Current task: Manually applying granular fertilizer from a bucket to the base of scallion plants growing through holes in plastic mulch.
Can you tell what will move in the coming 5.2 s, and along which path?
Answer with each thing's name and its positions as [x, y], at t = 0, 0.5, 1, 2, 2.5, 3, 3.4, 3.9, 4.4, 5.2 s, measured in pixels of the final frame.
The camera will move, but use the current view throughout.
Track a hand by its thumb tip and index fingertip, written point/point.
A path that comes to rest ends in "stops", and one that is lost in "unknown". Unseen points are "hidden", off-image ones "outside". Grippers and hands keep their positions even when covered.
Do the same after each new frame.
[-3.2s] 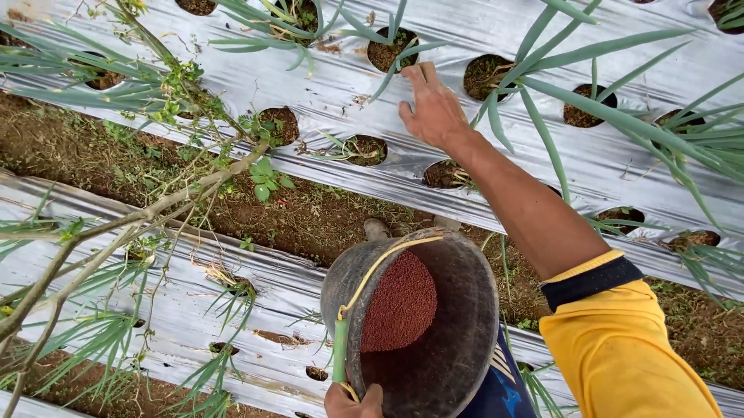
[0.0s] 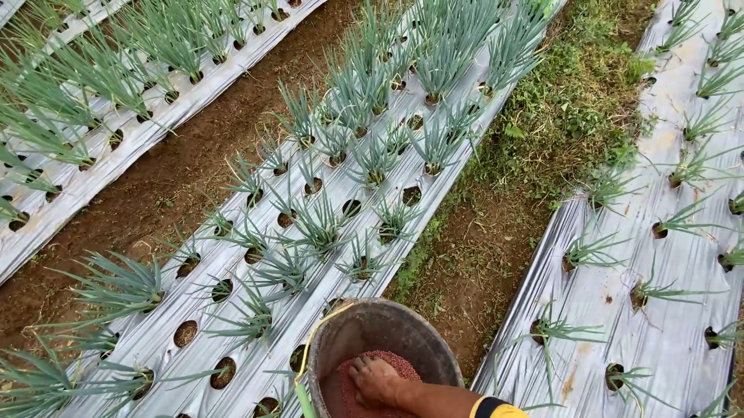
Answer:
dark gray bucket of red fertilizer granules: hidden hidden [381, 373] [353, 386] [343, 397] [340, 403] [338, 406] [334, 411] [339, 409] outside
right hand: [354, 396]/[353, 371] [369, 404]/[380, 391] [363, 403]/[391, 397] [353, 405]/[376, 393] [352, 407]/[370, 392] [353, 400]/[362, 387] [355, 400]/[366, 390] [356, 399]/[364, 388] [356, 394]/[364, 398] outside/[340, 395]

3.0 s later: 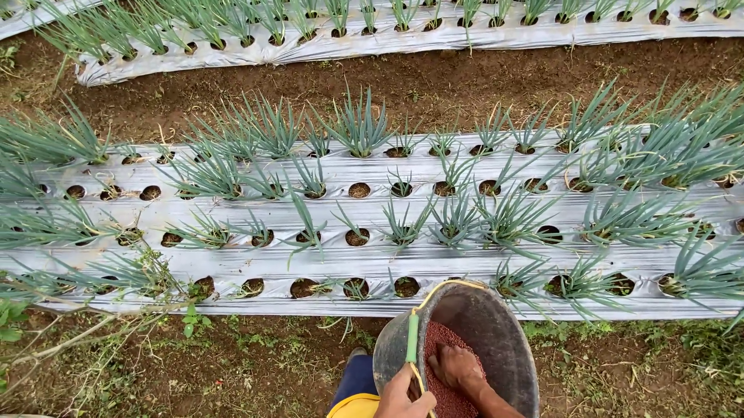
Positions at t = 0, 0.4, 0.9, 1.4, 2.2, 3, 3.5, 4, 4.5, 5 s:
dark gray bucket of red fertilizer granules: [458, 354] [457, 355] [456, 355] [457, 357] [424, 355] [432, 360] [442, 353] [452, 369] outside outside
left hand: [430, 395]/[421, 389] [429, 394]/[419, 390] [426, 392]/[420, 390] [427, 397]/[416, 396] [410, 403]/[402, 398] [413, 401]/[406, 397] [411, 386]/[401, 373] [398, 372]/[389, 363] unknown
right hand: [428, 354]/[439, 355] [428, 356]/[438, 359] [426, 356]/[436, 357] [434, 354]/[435, 363] [406, 362]/[414, 338] [415, 366]/[427, 349] [421, 363]/[436, 349] [426, 370]/[434, 371] [496, 398]/[492, 399] outside

